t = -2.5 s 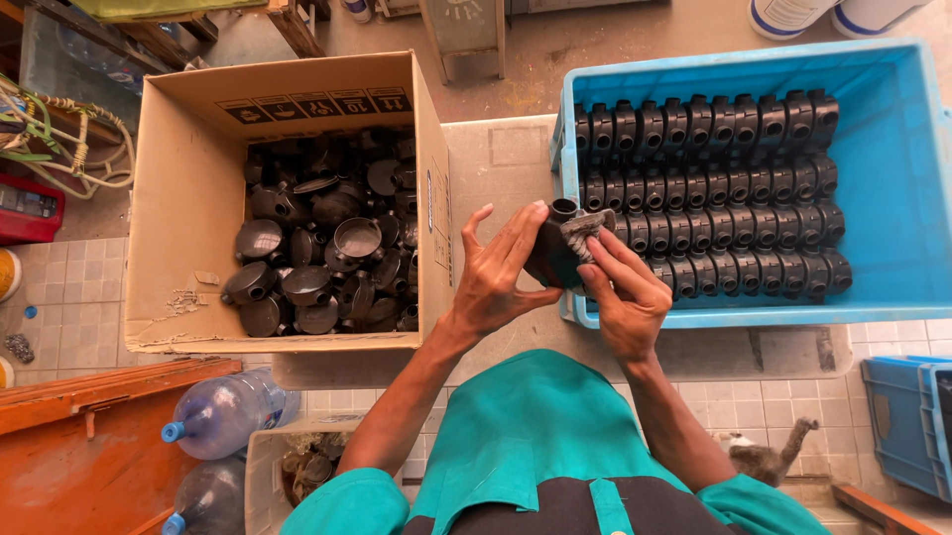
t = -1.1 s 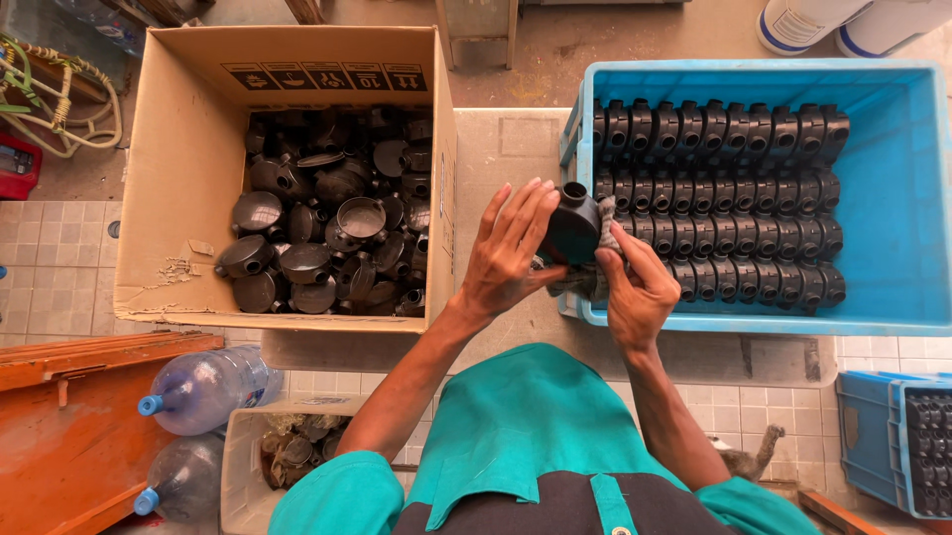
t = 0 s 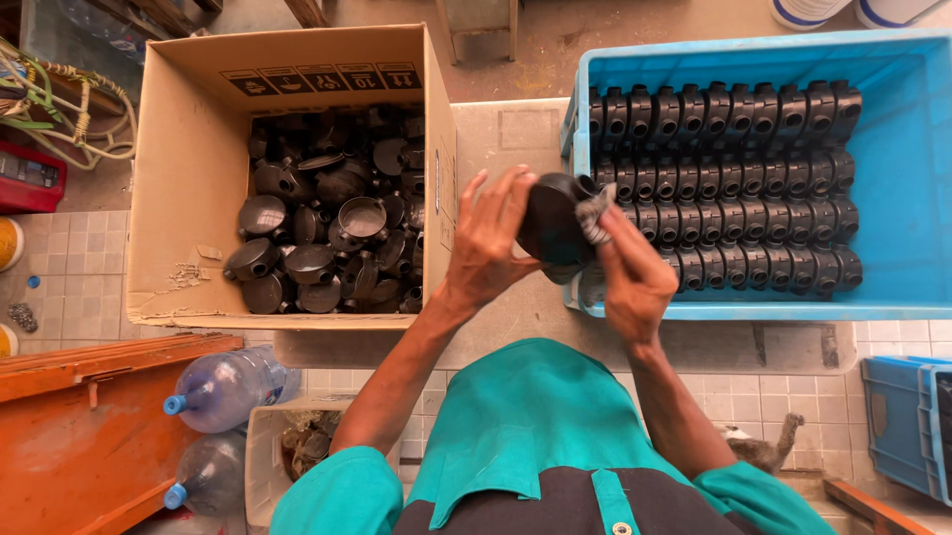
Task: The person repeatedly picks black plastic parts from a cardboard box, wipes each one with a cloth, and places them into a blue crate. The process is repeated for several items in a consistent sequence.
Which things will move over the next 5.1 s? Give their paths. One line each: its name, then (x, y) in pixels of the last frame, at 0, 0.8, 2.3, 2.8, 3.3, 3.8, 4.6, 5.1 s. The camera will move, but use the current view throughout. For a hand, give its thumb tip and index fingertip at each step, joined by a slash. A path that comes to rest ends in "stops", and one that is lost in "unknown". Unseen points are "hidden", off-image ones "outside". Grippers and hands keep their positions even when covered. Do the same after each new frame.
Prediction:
round black plastic junction box: (556, 220) (551, 243) (552, 215) (551, 210) (546, 231) (558, 208) (529, 200) (508, 213)
gray checkered cloth: (595, 226) (588, 237) (573, 212) (575, 232) (581, 244) (592, 223) (594, 247) (577, 239)
left hand: (571, 248)/(535, 173) (546, 279)/(570, 196) (553, 253)/(551, 170) (556, 242)/(543, 174) (535, 270)/(570, 185) (566, 242)/(554, 165) (553, 237)/(499, 165) (532, 249)/(482, 177)
right hand: (599, 240)/(604, 216) (584, 241)/(590, 219) (576, 235)/(579, 204) (574, 255)/(587, 219) (568, 247)/(587, 206) (586, 240)/(608, 205) (611, 232)/(620, 215) (550, 273)/(534, 246)

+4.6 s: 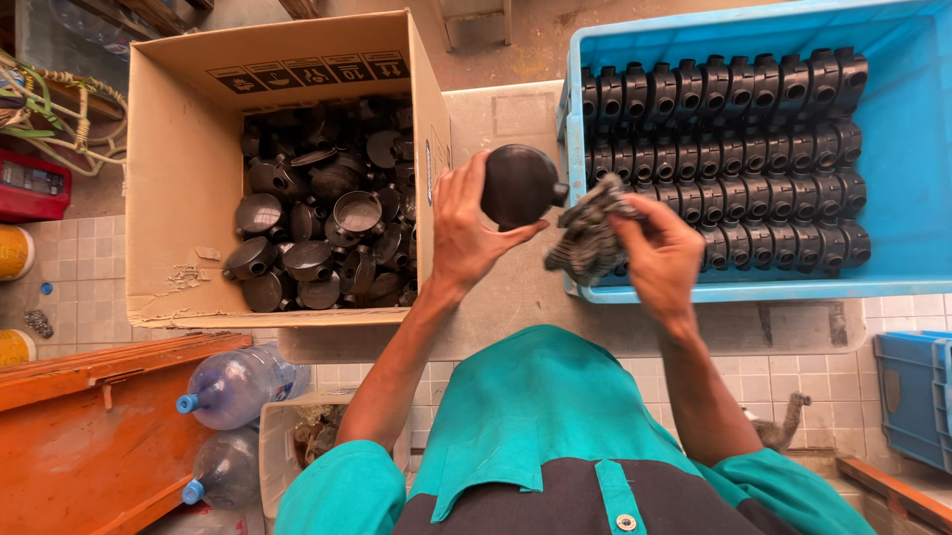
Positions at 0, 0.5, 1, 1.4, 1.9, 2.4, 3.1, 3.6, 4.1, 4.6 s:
round black plastic junction box: (519, 186) (494, 200) (485, 216) (601, 169) (644, 125) (860, 90) outside (948, 36) (934, 51) (932, 54)
gray checkered cloth: (589, 232) (573, 224) (574, 245) stops
left hand: (545, 223)/(486, 151) (525, 236)/(471, 164) (528, 252)/(477, 162) (607, 226)/(595, 140) (605, 181)/(614, 123) (772, 160)/(797, 100) (845, 119)/(885, 59) (825, 118)/(848, 66) stops
right hand: (605, 215)/(612, 197) (546, 260)/(529, 233) (527, 244)/(529, 205) (593, 220)/(624, 176) (611, 175)/(625, 150) (780, 153)/(807, 132) (869, 111)/(900, 90) (856, 103)/(900, 77) (855, 119)/(884, 84) (843, 124)/(888, 88)

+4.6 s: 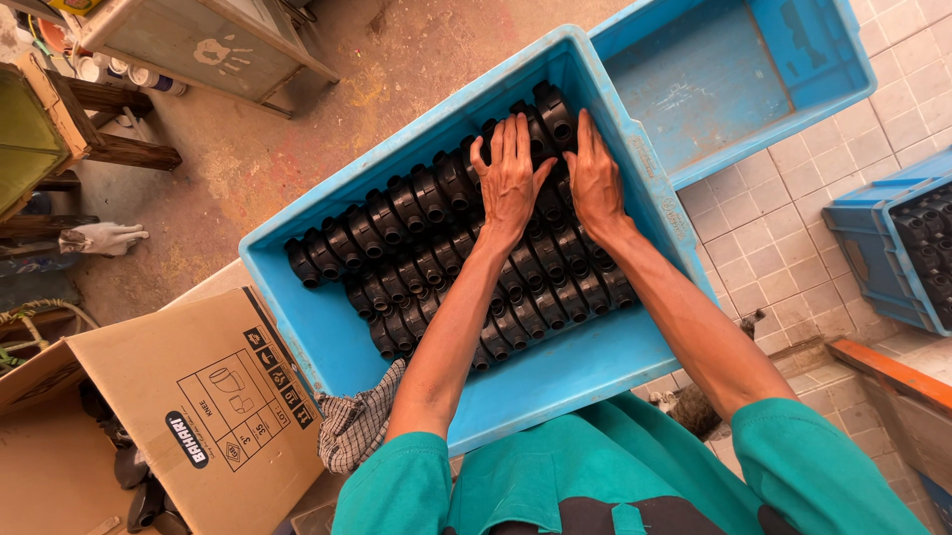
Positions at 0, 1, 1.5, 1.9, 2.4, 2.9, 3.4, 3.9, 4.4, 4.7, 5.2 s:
round black plastic junction box: (555, 116) hidden hidden hidden hidden hidden (422, 276) stops
round black plastic junction box: (180, 485) (180, 485) (180, 485) (180, 485) (153, 482) outside (261, 500) (267, 488) (234, 521) (237, 511) (257, 497)
gray checkered cloth: (354, 424) (354, 424) (354, 424) (354, 424) (354, 424) (354, 424) (336, 426) (284, 455) (246, 512) (243, 505) (263, 444)
left hand: (553, 155)/(520, 117) (326, 484)/(304, 473) outside (197, 505)/(162, 469) (175, 502)/(131, 474) outside (299, 515)/(219, 500) (309, 501)/(228, 489) (291, 511)/(210, 516) (295, 501)/(217, 503) (289, 502)/(212, 508)
right hand: (566, 153)/(580, 110) (402, 378)/(398, 356) outside (194, 509)/(157, 471) (184, 500)/(140, 463) outside/(116, 512) (348, 471)/(306, 445) (278, 491)/(267, 462) outside/(223, 532) outside/(223, 524) (263, 493)/(258, 460)

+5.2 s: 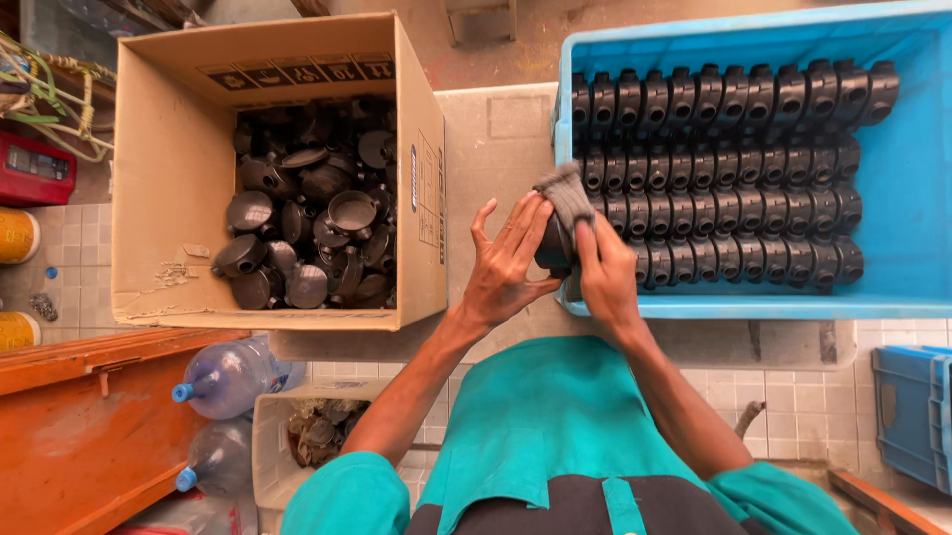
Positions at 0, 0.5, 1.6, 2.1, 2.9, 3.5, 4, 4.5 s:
gray checkered cloth: (567, 201) (586, 223) (573, 222) (561, 238) (600, 231) (604, 250) (608, 241) (595, 195)
left hand: (565, 264)/(551, 208) (578, 273)/(537, 195) (570, 268)/(535, 187) (573, 266)/(541, 187) (578, 267)/(539, 181) (565, 254)/(563, 192) (584, 270)/(571, 202) (595, 256)/(552, 178)
right hand: (578, 230)/(575, 204) (567, 248)/(582, 220) (571, 256)/(568, 211) (543, 272)/(566, 218) (619, 243)/(599, 197) (586, 222)/(591, 206) (597, 229)/(599, 211) (595, 218)/(590, 194)

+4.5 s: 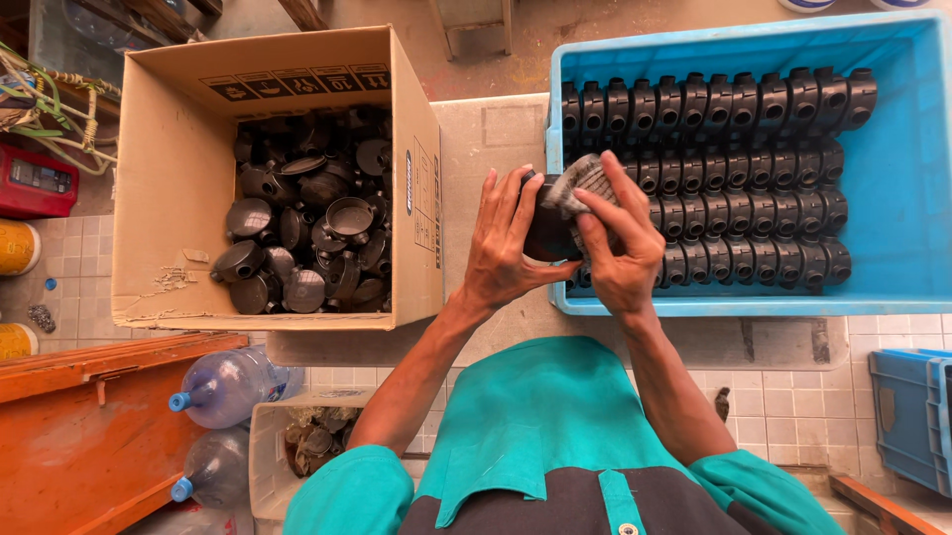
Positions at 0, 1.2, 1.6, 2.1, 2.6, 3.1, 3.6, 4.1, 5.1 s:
round black plastic junction box: (549, 218) (565, 214) (563, 210) (562, 205) (560, 204) (566, 193) (560, 209) (558, 208) (563, 225)
gray checkered cloth: (583, 193) (600, 222) (602, 214) (588, 240) (597, 215) (588, 229) (595, 226) (600, 234) (613, 231)
left hand: (585, 254)/(542, 177) (544, 237)/(586, 198) (548, 225)/(581, 192) (564, 235)/(565, 177) (554, 236)/(577, 187) (576, 226)/(579, 177) (546, 241)/(569, 178) (571, 248)/(541, 174) (542, 257)/(578, 195)
right hand: (583, 215)/(578, 192) (607, 211)/(608, 193) (595, 218)/(600, 197) (571, 235)/(588, 203) (592, 215)/(587, 200) (579, 234)/(613, 190) (593, 229)/(591, 218) (582, 240)/(606, 219) (597, 222)/(614, 226)

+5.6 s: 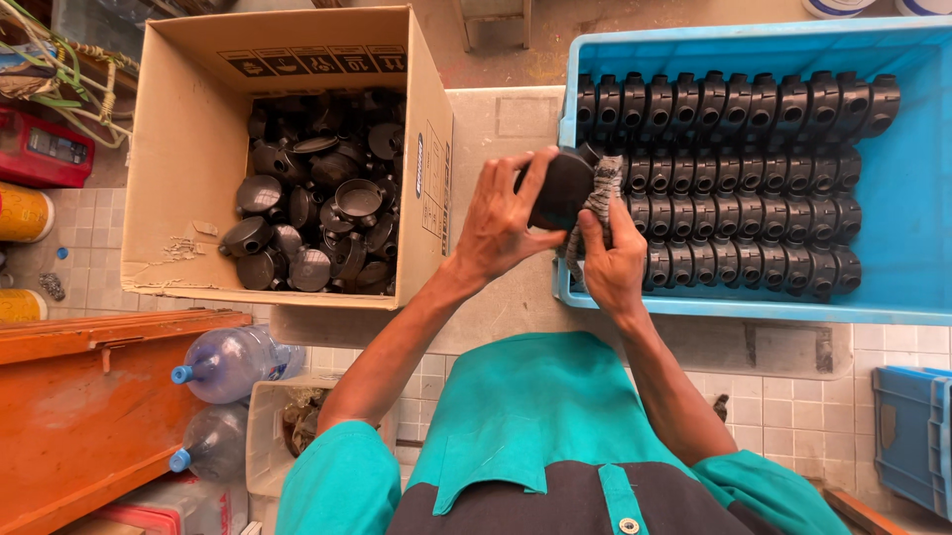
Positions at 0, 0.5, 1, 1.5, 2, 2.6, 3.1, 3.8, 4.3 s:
round black plastic junction box: (558, 189) (497, 189) (521, 206) (537, 215) (670, 210) (895, 155) (913, 128) stops
gray checkered cloth: (599, 205) (589, 196) (661, 220) stops
left hand: (567, 225)/(555, 147) (518, 224)/(472, 151) (541, 247)/(502, 168) (533, 261)/(501, 180) (663, 211)/(654, 148) (885, 130)/(875, 109) (829, 153)/(886, 87) (759, 139)/(787, 86) (756, 114)/(775, 91)
right hand: (584, 211)/(592, 182) (624, 170)/(615, 150) (616, 215)/(645, 189) (568, 222)/(573, 201) (658, 262)/(705, 214) (865, 187)/(916, 159) (879, 155)/(937, 139) (882, 156)/(940, 130) (882, 155)/(940, 128)

